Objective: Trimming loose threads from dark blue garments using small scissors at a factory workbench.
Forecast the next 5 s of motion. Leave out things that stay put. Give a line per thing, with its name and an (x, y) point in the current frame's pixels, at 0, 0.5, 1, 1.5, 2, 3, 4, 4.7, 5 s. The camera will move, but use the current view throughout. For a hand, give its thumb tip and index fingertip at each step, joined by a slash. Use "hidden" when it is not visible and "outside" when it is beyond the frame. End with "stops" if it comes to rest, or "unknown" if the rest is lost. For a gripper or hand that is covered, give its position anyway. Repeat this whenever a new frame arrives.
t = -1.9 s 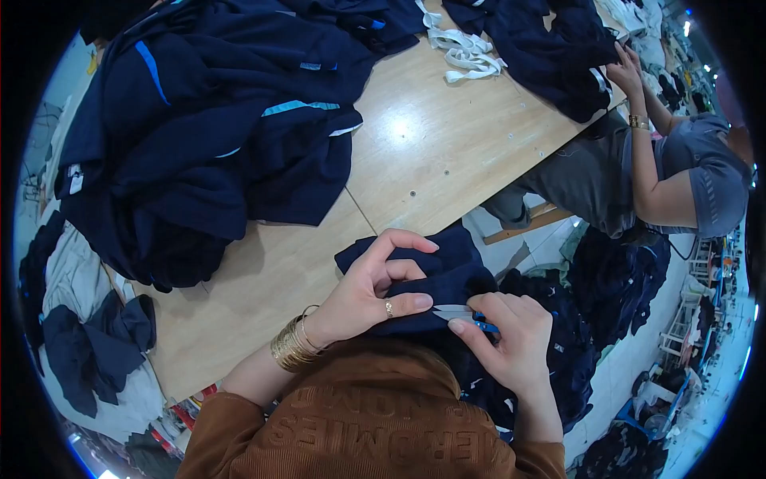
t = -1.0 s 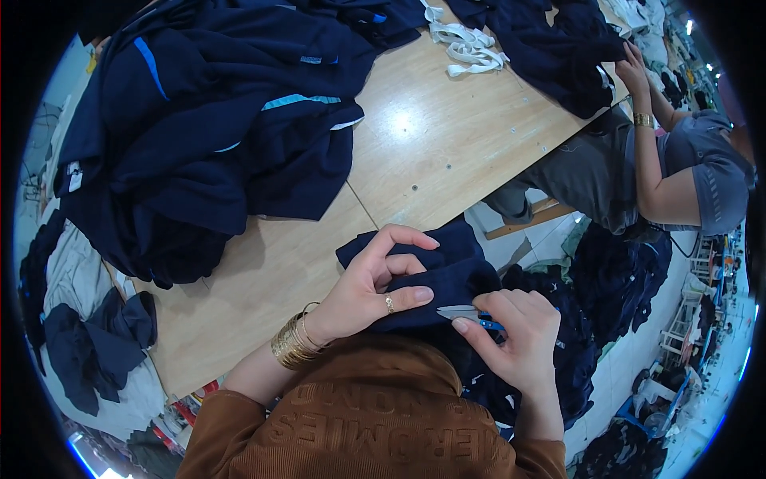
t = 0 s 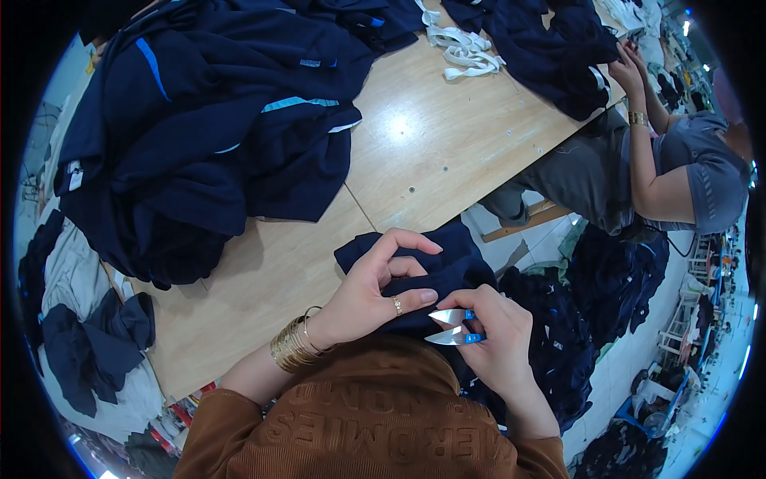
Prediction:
blue thread snips: (464, 327) (476, 325) (492, 316) (501, 314) (475, 317) (488, 314) (497, 310) (487, 325) (484, 323)
left hand: (433, 300)/(433, 250) (431, 299)/(431, 251) (428, 297)/(427, 250) (430, 295)/(427, 245) (431, 295)/(433, 243) (428, 304)/(437, 250) (430, 303)/(435, 292) (431, 294)/(420, 295) (434, 293)/(420, 295)
right hand: (445, 317)/(452, 309) (452, 314)/(459, 305) (465, 302)/(472, 293) (473, 303)/(485, 284) (452, 327)/(477, 309) (466, 320)/(490, 306) (473, 312)/(497, 304) (467, 332)/(493, 320) (467, 333)/(495, 319)

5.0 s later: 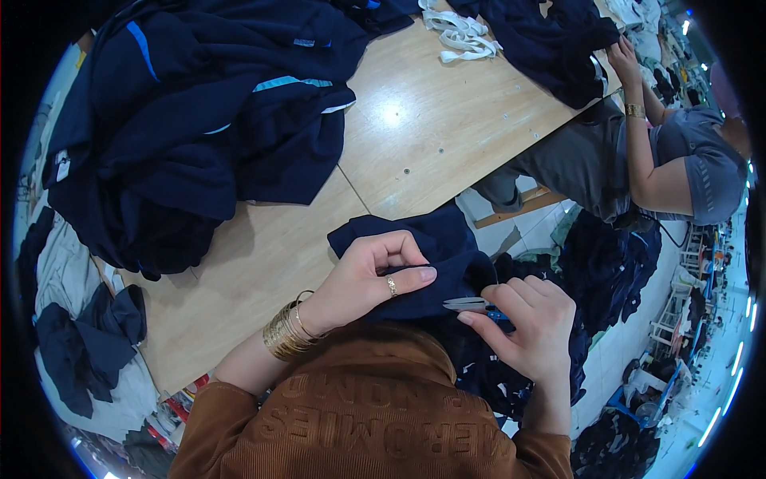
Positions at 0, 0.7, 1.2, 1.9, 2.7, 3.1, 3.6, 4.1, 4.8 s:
blue thread snips: (483, 307) (488, 308) (513, 253) (503, 274) (494, 288) (481, 293) (482, 293) (479, 296) (485, 321)
navy garment with elastic waistband: (442, 266) (442, 266) (440, 274) (439, 275) (437, 269) (439, 268) (433, 291) (427, 298) (427, 266)
left hand: (431, 275)/(417, 278) (428, 270)/(429, 275) (424, 287)/(437, 283) (419, 282)/(434, 282) (424, 276)/(430, 282) (427, 278)/(432, 284) (430, 269)/(412, 288) (437, 272)/(420, 291) (383, 266)/(380, 277)
right hand: (466, 317)/(494, 303) (463, 300)/(467, 290) (491, 245)/(500, 225) (471, 277)/(489, 239) (464, 302)/(488, 277) (456, 302)/(483, 285) (458, 302)/(486, 284) (457, 305)/(483, 288) (471, 286)/(478, 272)

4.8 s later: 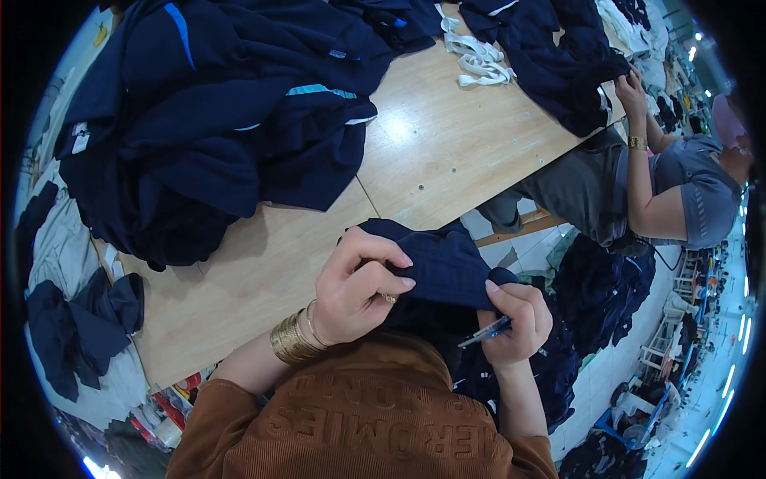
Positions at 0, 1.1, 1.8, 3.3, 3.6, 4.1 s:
blue thread snips: (491, 329) (464, 353) (464, 342) (507, 312) (484, 316) (497, 308)
navy garment with elastic waistband: (440, 275) (438, 284) (443, 283) (442, 289) (438, 295) (443, 289)
left hand: (399, 274)/(398, 283) (426, 285)/(432, 252) (420, 292)/(429, 277) (425, 291)/(426, 277) (429, 293)/(433, 279) (422, 290)/(424, 274)
right hand: (478, 297)/(487, 283) (446, 318)/(461, 312) (441, 330)/(434, 378) (475, 299)/(487, 287) (455, 302)/(464, 288) (471, 312)/(496, 297)

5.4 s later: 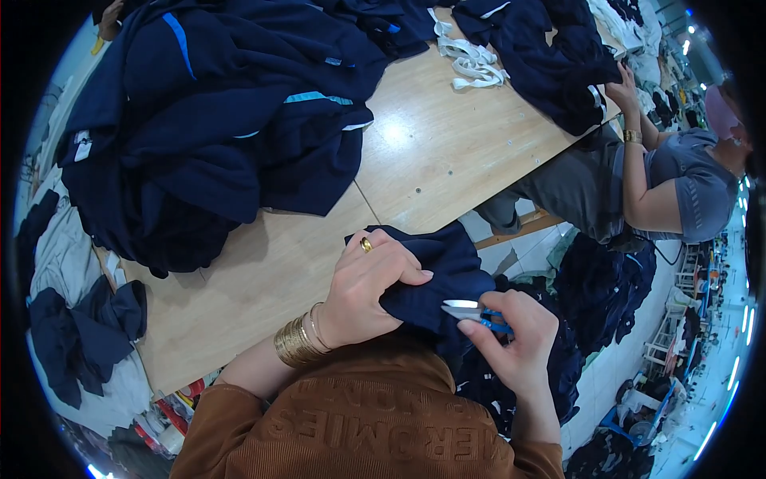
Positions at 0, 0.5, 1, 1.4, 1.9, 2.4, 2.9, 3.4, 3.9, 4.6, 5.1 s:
blue thread snips: (481, 315) (473, 318) (475, 319) (470, 322) (496, 318) (470, 314) (469, 314) (478, 311) (497, 286) (646, 244) hidden
navy garment with elastic waistband: (438, 289) (438, 289) (436, 288) (433, 290) (437, 291) (435, 285) (436, 286) (437, 285) (436, 293) (488, 266) (473, 291)
left hand: (420, 291)/(420, 277) (424, 289)/(417, 275) (421, 288)/(416, 275) (423, 295)/(418, 281) (424, 289)/(412, 271) (421, 296)/(413, 275) (425, 294)/(413, 274) (423, 291)/(412, 272) (430, 272)/(439, 254) (406, 238)/(407, 226) (460, 273)/(462, 269)
right hand: (462, 319)/(486, 307) (455, 326)/(479, 312) (454, 327)/(478, 310) (434, 318)/(447, 305) (463, 319)/(477, 304) (447, 322)/(470, 305) (446, 321)/(469, 307) (453, 316)/(472, 304) (488, 275)/(487, 258) (624, 242)/(622, 234) (535, 245)/(550, 235)

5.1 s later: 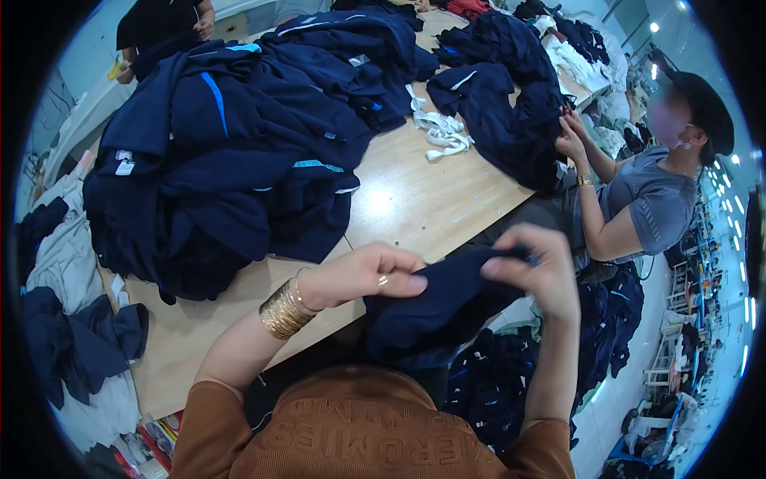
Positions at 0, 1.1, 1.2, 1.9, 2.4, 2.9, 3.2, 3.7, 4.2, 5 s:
blue thread snips: hidden (687, 171) (683, 163) (655, 132) (662, 151) (653, 184) (577, 149) (624, 171) (644, 201) (625, 214)
navy garment with elastic waistband: (438, 305) (509, 238) (506, 247) (440, 233) (442, 241) (422, 246) (413, 261) (423, 249) (429, 255) (432, 259)
left hand: (425, 289)/(429, 290) (455, 248)/(462, 208) (434, 277)/(456, 198) (344, 132)/(378, 103) (304, 271)/(339, 208) (250, 234)/(274, 198) (372, 255)/(389, 209) (312, 248)/(352, 216) (280, 209)/(328, 192) (332, 219)/(368, 210)
right hand: (484, 266)/(497, 258) (647, 161)/(668, 175) (639, 155)/(663, 166) (605, 142)/(620, 140) (607, 181)/(629, 173) (604, 218)/(634, 209) (539, 165)/(532, 150) (576, 181)/(584, 174) (600, 215)/(609, 205) (583, 230)/(595, 219)

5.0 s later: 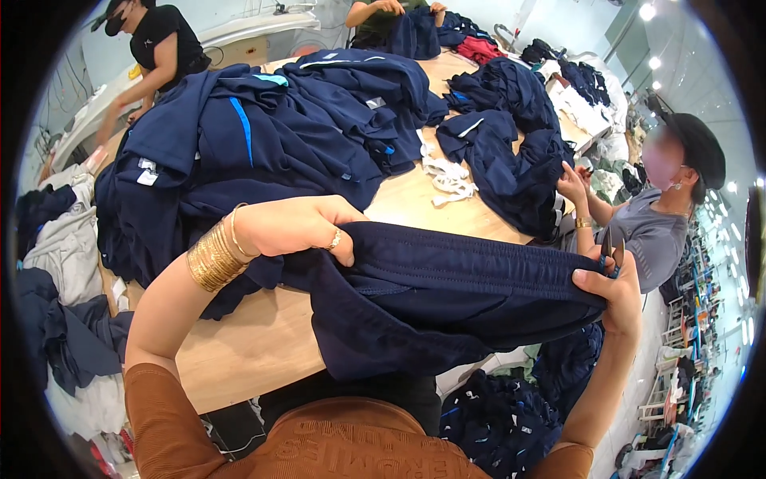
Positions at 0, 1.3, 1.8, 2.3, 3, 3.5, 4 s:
blue thread snips: (612, 259) (425, 284) (438, 274) (444, 288) (435, 293) (437, 294) (416, 242)
navy garment with elastic waistband: (437, 299) (399, 327) (400, 328) (405, 327) (405, 329) (403, 328) (392, 339)
left hand: (349, 258)/(380, 252) (401, 300)/(395, 285) (405, 309)/(402, 307) (408, 310)/(399, 305) (408, 317)/(399, 308) (403, 317)/(397, 307) (358, 320)/(365, 287)
right hand: (573, 275)/(584, 264) (414, 294)/(415, 294) (417, 293)/(415, 293) (431, 314)/(445, 301) (427, 318)/(441, 305) (416, 319)/(419, 301) (417, 255)/(425, 231)

